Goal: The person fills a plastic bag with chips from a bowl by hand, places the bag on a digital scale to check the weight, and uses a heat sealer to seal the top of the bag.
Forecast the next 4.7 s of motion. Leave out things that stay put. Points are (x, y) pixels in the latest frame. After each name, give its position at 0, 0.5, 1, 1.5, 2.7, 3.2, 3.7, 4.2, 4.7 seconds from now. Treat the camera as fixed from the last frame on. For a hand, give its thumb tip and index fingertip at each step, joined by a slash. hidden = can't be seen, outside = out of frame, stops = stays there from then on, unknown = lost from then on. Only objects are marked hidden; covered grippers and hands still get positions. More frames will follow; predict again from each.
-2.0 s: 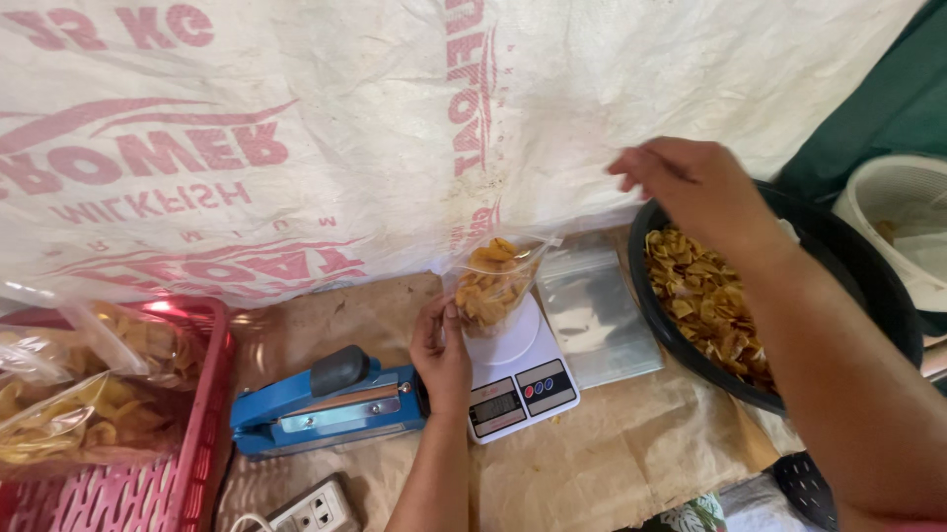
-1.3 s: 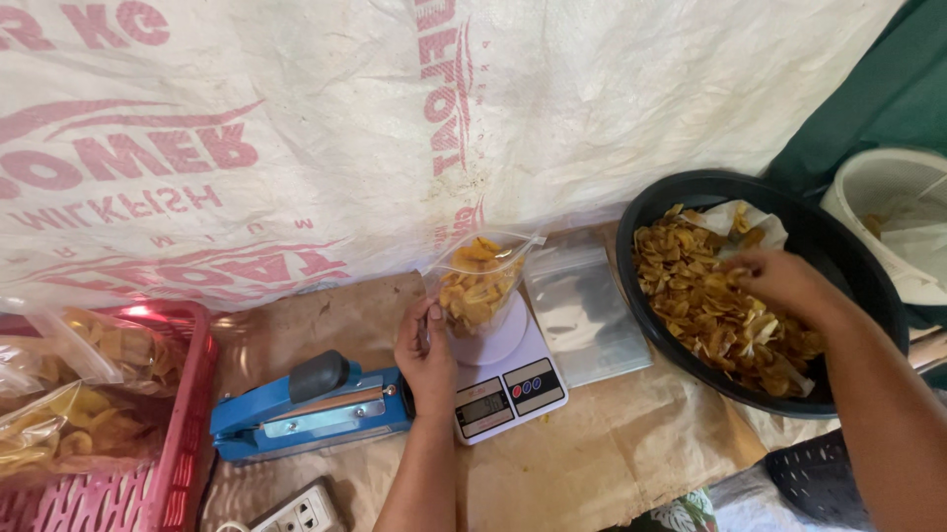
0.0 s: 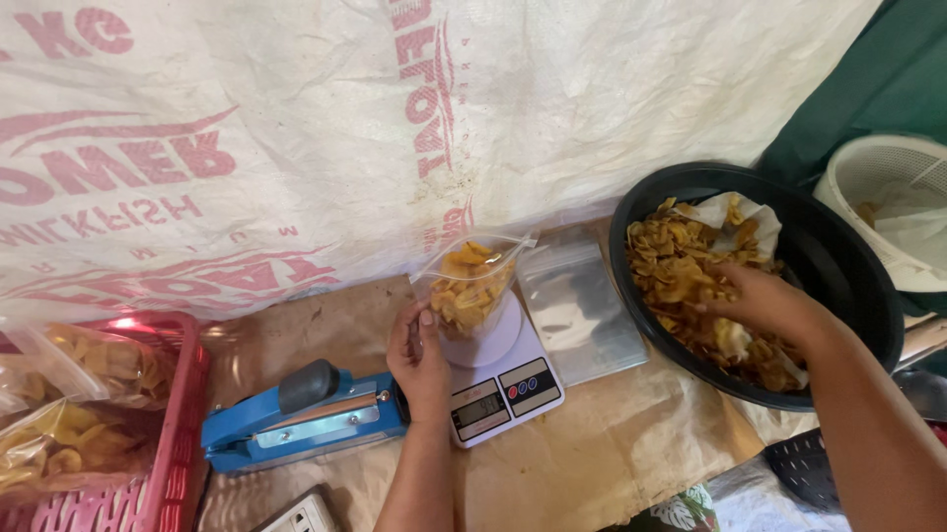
small yellow chip: hidden hidden (672, 261) (536, 228) (450, 278) (449, 265) hidden hidden hidden
right hand: (699, 309)/(718, 269) (701, 275)/(696, 259) (669, 263)/(670, 257) (550, 217)/(540, 204) (501, 272)/(447, 262) (501, 261)/(465, 253) (507, 251)/(472, 251) (517, 250)/(476, 247) (511, 277)/(472, 276)

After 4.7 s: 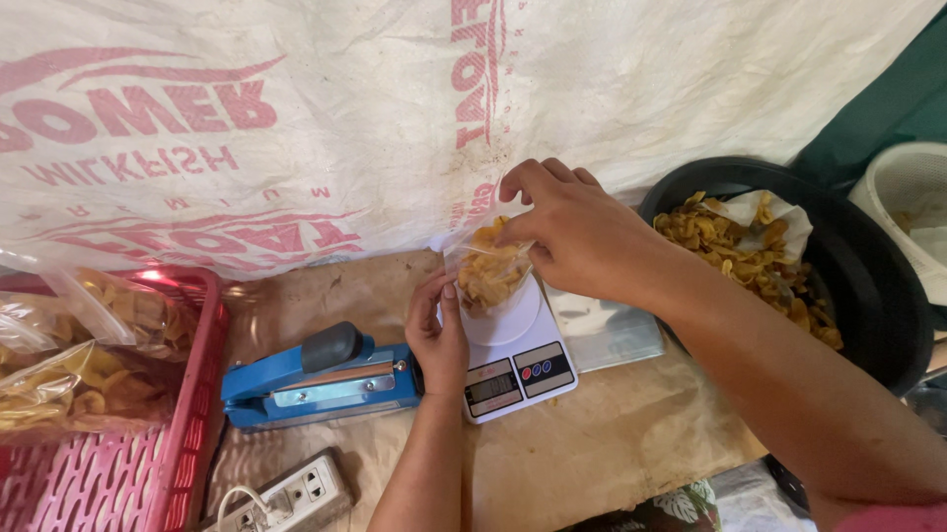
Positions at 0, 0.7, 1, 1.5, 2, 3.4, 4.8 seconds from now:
pale yellow oval chip: hidden hidden hidden hidden (679, 254) (527, 220) (527, 220)
right hand: (543, 249)/(503, 246) (699, 316)/(701, 266) (744, 289)/(745, 269) (738, 279)/(724, 254) (695, 251)/(690, 235) (747, 250)/(746, 239) (687, 289)/(682, 265)

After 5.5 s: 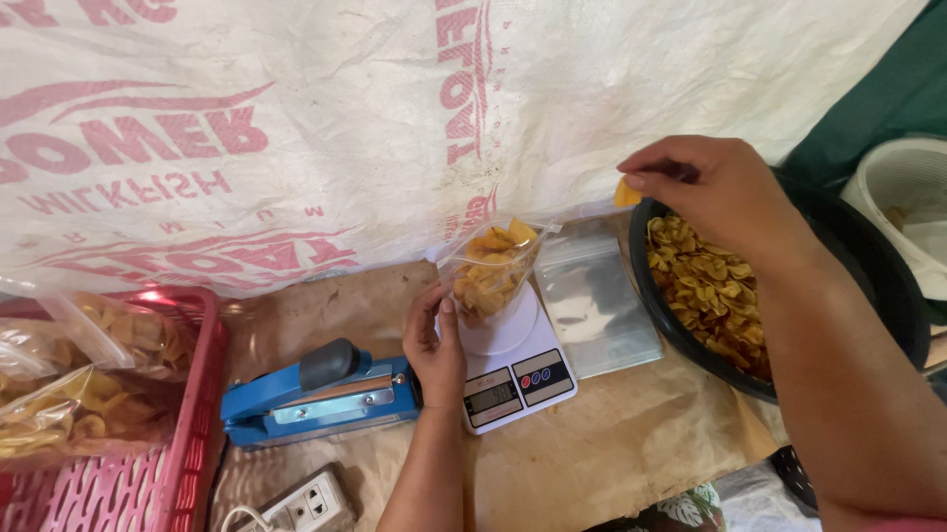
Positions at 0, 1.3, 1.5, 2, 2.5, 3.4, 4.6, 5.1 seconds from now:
clear zip bag of chips: (491, 270) (492, 273) (492, 271) (492, 269) (490, 271) (491, 271) (484, 252) (480, 268)
long yellow chip with dark center: hidden hidden hidden hidden (650, 209) (498, 238) hidden hidden
left hand: (447, 301)/(446, 288) (441, 303)/(440, 290) (442, 303)/(439, 289) (443, 299)/(443, 287) (447, 302)/(443, 288) (441, 304)/(439, 290) (441, 267)/(447, 256) (443, 281)/(442, 269)
right hand: (634, 185)/(630, 170) (760, 287)/(747, 258) (745, 295)/(736, 267) (745, 286)/(748, 271) (682, 228)/(678, 203) (570, 217)/(554, 204) (540, 243)/(535, 232) (531, 246)/(529, 234)

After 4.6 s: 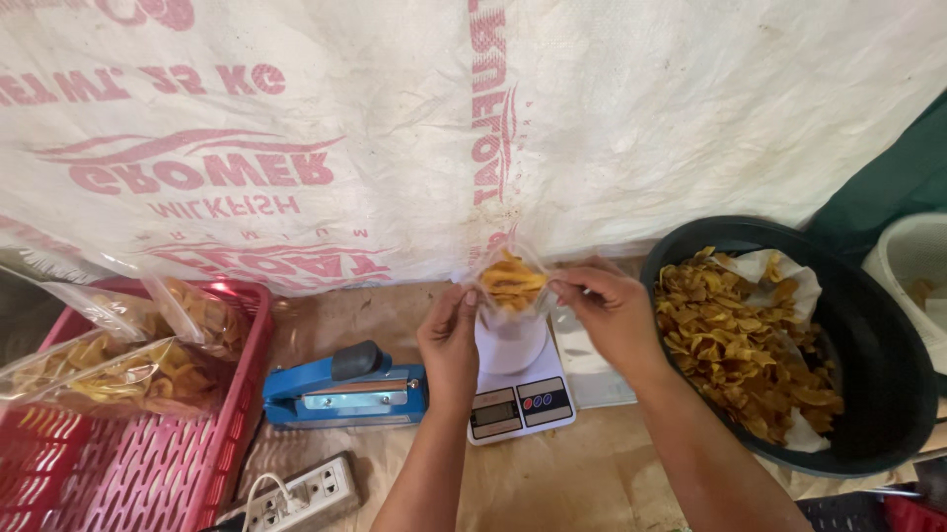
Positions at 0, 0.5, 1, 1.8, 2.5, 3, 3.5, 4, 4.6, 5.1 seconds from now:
clear zip bag of chips: (511, 288) (506, 300) (494, 308) (507, 299) (508, 299) (503, 300) (502, 297) (502, 302) (502, 295) (508, 293)
left hand: (473, 297)/(479, 288) (473, 308)/(474, 297) (457, 310)/(461, 299) (467, 312)/(473, 303) (470, 311)/(474, 303) (465, 304)/(466, 298) (466, 303)/(468, 298) (508, 322)/(480, 258) (509, 307)/(495, 271) (512, 305)/(507, 266)
right hand: (560, 286)/(557, 276) (553, 287)/(552, 276) (548, 292)/(548, 287) (551, 308)/(550, 306) (550, 306)/(549, 307) (559, 291)/(559, 285) (554, 286)/(556, 283) (540, 302)/(539, 268) (544, 276)/(538, 270) (541, 276)/(532, 265)

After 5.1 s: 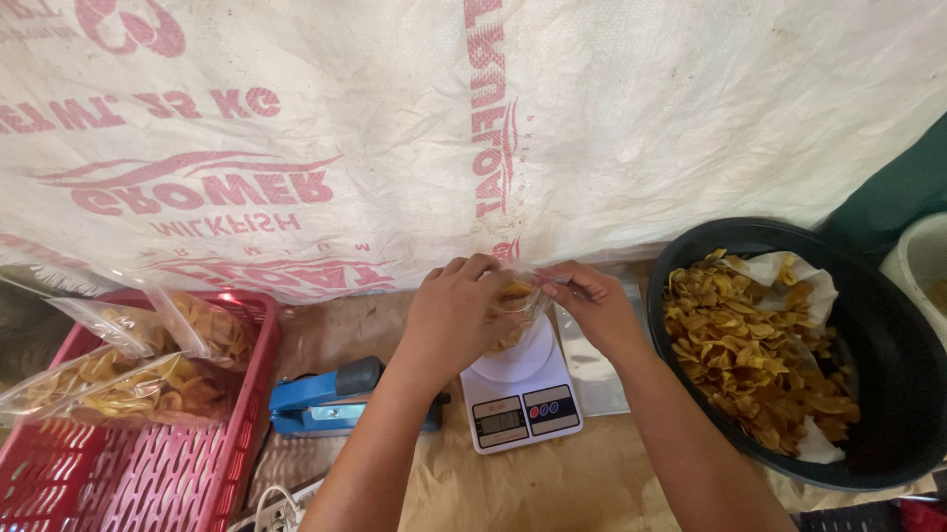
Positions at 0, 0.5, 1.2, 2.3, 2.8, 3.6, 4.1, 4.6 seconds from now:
clear zip bag of chips: (513, 307) (514, 311) (537, 335) (550, 355) (550, 363) (551, 360) (578, 350) (582, 346)
left hand: (518, 322)/(511, 282) (527, 327)/(496, 295) (510, 268)/(511, 268) (546, 316)/(539, 307) (549, 315)/(537, 309) (550, 314)/(544, 300) (558, 330)/(567, 305) (560, 326)/(562, 318)
right hand: (547, 287)/(539, 276) (553, 287)/(547, 278) (580, 262)/(570, 258) (565, 313)/(553, 297) (567, 311)/(556, 304) (567, 316)/(558, 308) (589, 313)/(578, 304) (587, 326)/(580, 313)

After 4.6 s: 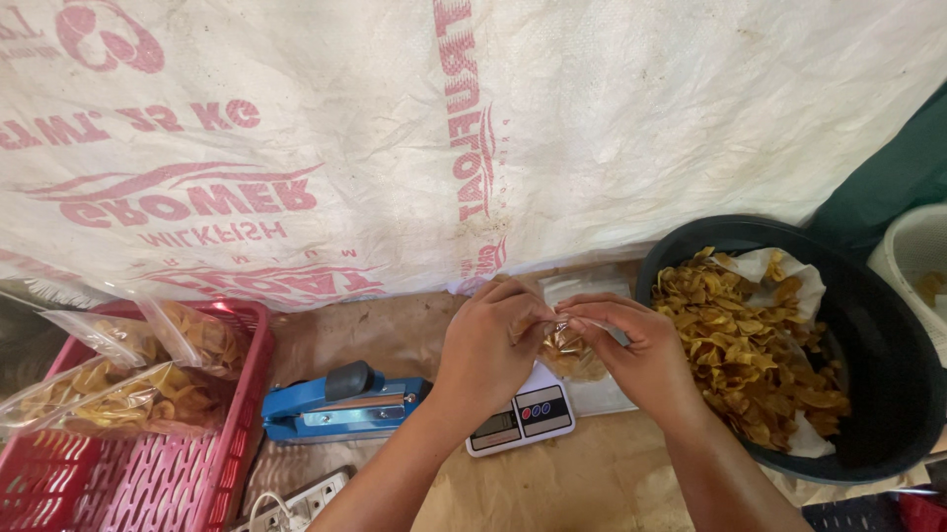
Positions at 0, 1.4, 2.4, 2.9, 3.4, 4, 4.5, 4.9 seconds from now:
clear zip bag of chips: (568, 346) (565, 353) (562, 338) (559, 364) (548, 362) (548, 369) (535, 388) (534, 379)
left hand: (546, 326)/(548, 319) (546, 334)/(546, 317) (542, 314)/(537, 294) (531, 318)/(538, 309) (535, 328)/(536, 317) (517, 321)/(517, 313) (499, 322)/(514, 322) (524, 341)/(528, 313)
right hand: (574, 326)/(567, 313) (591, 325)/(587, 315) (592, 317)/(593, 302) (584, 323)/(583, 315) (566, 319)/(568, 306) (597, 313)/(603, 311) (586, 318)/(577, 315) (567, 310)/(563, 309)

